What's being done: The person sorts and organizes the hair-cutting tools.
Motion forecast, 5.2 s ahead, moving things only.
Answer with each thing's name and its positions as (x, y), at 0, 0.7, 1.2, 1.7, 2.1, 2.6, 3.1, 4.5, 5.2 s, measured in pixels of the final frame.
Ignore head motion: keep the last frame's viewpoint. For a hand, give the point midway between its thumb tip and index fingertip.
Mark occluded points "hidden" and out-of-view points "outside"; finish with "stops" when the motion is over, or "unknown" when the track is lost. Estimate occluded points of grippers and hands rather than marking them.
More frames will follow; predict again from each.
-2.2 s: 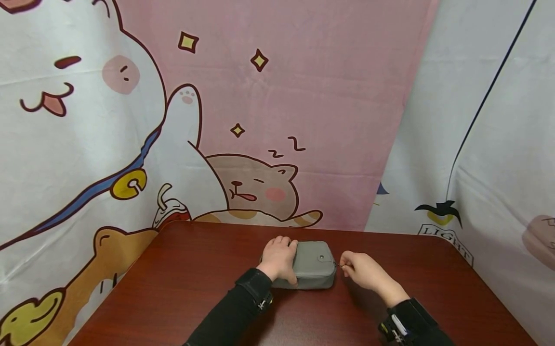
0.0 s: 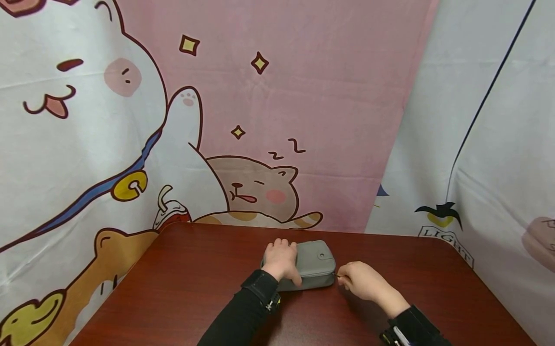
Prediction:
gray zippered case: (299, 265) (299, 265) (299, 265) (300, 265) (299, 265) (300, 265) (304, 268) (312, 275) (314, 275)
left hand: (300, 267) (301, 267) (300, 267) (300, 266) (300, 265) (301, 264) (304, 266) (315, 273) (314, 274)
right hand: (345, 285) (338, 287) (328, 290) (320, 291) (318, 292) (320, 289) (323, 268) (324, 274) (324, 273)

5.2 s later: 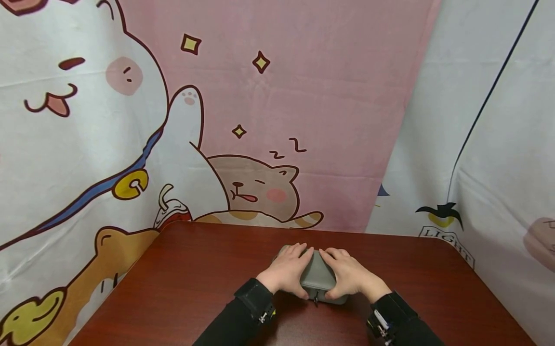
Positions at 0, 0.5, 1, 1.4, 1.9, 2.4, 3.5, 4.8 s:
gray zippered case: (314, 275) (316, 273) (316, 270) (319, 267) stops
left hand: (314, 274) (313, 269) (306, 264) (300, 264) (301, 275) (308, 281) stops

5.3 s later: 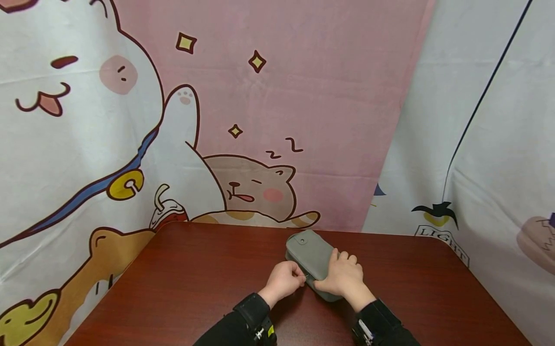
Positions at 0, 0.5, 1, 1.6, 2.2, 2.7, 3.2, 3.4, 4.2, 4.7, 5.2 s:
left hand: (307, 282) (304, 282) (302, 280) (301, 277) (298, 275) (295, 270) (289, 266) (288, 263) (285, 261) (283, 258) (282, 256)

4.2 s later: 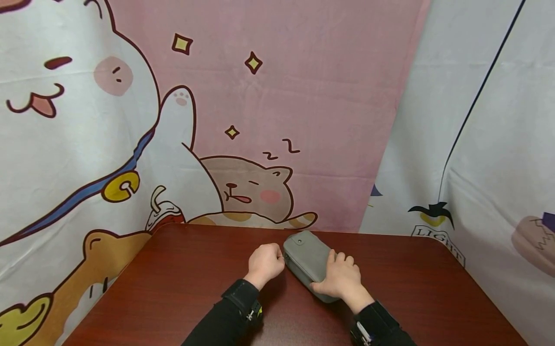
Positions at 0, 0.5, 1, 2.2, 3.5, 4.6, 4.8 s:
left hand: (282, 262) (280, 259) (280, 258) (277, 276) (283, 286) stops
right hand: (326, 270) (326, 270) (326, 270) (326, 270) (316, 268) (306, 267) (307, 267)

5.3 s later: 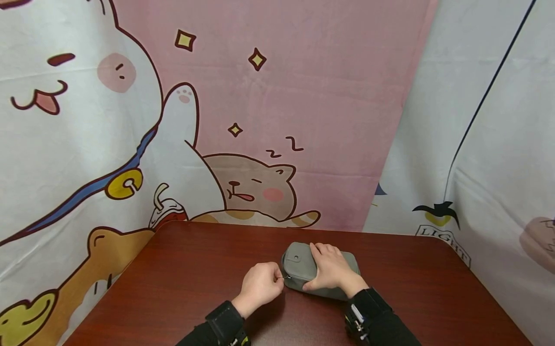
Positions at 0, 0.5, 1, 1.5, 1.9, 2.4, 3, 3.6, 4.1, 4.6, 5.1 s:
left hand: (283, 283) (281, 281) (281, 281) (281, 280) (279, 279) (278, 276) (276, 273) (275, 274) (273, 273) (272, 267) (273, 263)

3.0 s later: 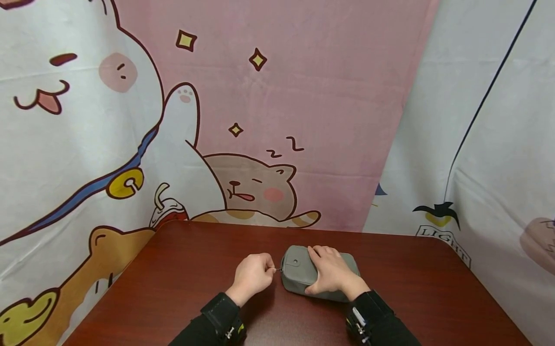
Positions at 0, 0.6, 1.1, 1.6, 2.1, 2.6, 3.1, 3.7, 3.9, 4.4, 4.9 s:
left hand: (276, 272) (275, 274) (274, 272) (272, 267) (273, 263) (275, 259) (276, 257) (282, 253) (284, 253) (282, 252) (270, 262)

